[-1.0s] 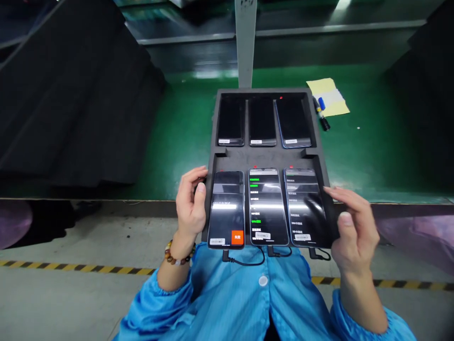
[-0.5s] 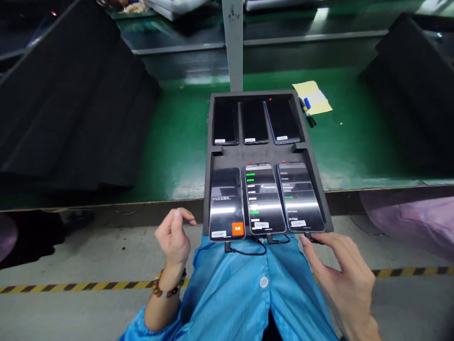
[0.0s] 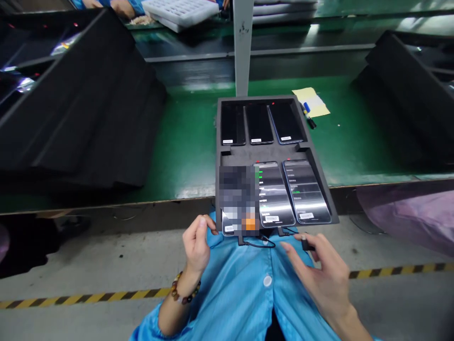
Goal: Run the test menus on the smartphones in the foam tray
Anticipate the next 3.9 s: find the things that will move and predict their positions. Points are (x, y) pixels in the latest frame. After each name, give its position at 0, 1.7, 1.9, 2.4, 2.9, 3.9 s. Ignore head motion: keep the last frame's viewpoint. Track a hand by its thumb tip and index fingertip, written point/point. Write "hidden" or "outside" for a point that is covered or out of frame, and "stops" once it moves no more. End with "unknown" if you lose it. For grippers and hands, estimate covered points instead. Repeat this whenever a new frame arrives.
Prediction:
short black OTG cable: (258, 244) (261, 245) (263, 247) (297, 284) (350, 153) (335, 134)
short black OTG cable: (309, 246) (337, 135) (330, 122) (336, 134) stops
short black OTG cable: (287, 232) (340, 139) (334, 124) (348, 135) stops
left hand: (202, 219)/(214, 233) (244, 238)/(258, 239) (244, 233)/(255, 248) (274, 264)/(290, 286) (224, 196)/(229, 188) (218, 195)/(227, 187)
right hand: (288, 244)/(298, 241) (327, 94)/(337, 111) (313, 126)/(323, 115) (296, 301)/(292, 290) (348, 127)/(344, 131) (311, 213)/(291, 197)

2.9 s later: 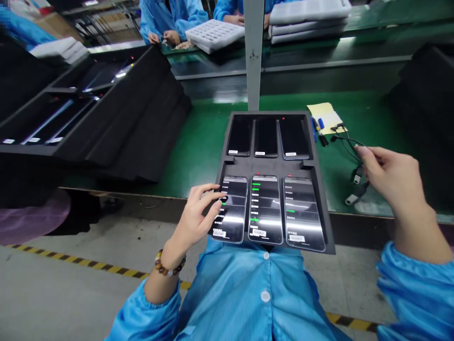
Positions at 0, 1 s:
short black OTG cable: (360, 178) (334, 156)
right hand: (361, 149)/(360, 152) (300, 236)/(280, 215)

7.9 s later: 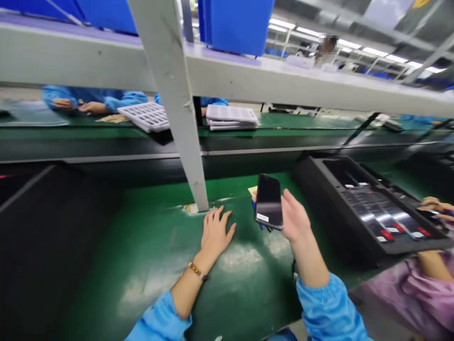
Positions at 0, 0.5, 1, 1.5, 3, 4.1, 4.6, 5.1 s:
black smartphone: (269, 201) (246, 218) (242, 216) (239, 219) (237, 221) (328, 164) stops
right hand: (284, 186)/(265, 186) (255, 206)/(239, 205) (240, 229)/(237, 210) (240, 224)/(232, 218) (235, 237)/(232, 223) (326, 152)/(323, 155) (334, 167)/(338, 166) (333, 165)/(336, 163)

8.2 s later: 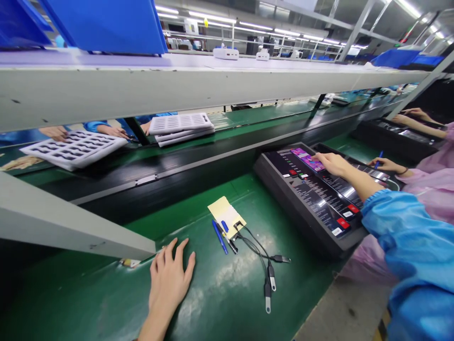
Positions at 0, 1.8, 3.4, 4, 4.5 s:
right hand: (316, 154)/(311, 159) (313, 153)/(303, 154) unknown

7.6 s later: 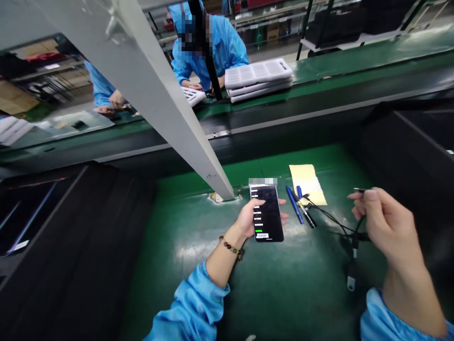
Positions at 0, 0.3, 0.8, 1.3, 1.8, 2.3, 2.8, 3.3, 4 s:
black foam tray of phones: hidden hidden hidden hidden hidden outside outside outside (244, 323)
blue-edged smartphone: (266, 210) (261, 206) (259, 204) (259, 204) (252, 215) outside hidden outside outside
short black OTG cable: (358, 224) (323, 241) (308, 243) (302, 243) (286, 284) outside outside outside outside
blue pen: (294, 205) (294, 205) (294, 205) (294, 205) (285, 207) (271, 269) stops
left hand: (262, 201)/(283, 204) (250, 191)/(274, 196) (247, 188)/(270, 191) (239, 187)/(272, 193) (230, 185)/(264, 182) outside unknown
right hand: (359, 196)/(345, 199) (283, 247)/(279, 249) (273, 245)/(272, 246) (271, 245)/(277, 242) (310, 210)/(308, 219) (184, 286)/(191, 282) outside/(36, 295) outside (313, 309)/(307, 269)

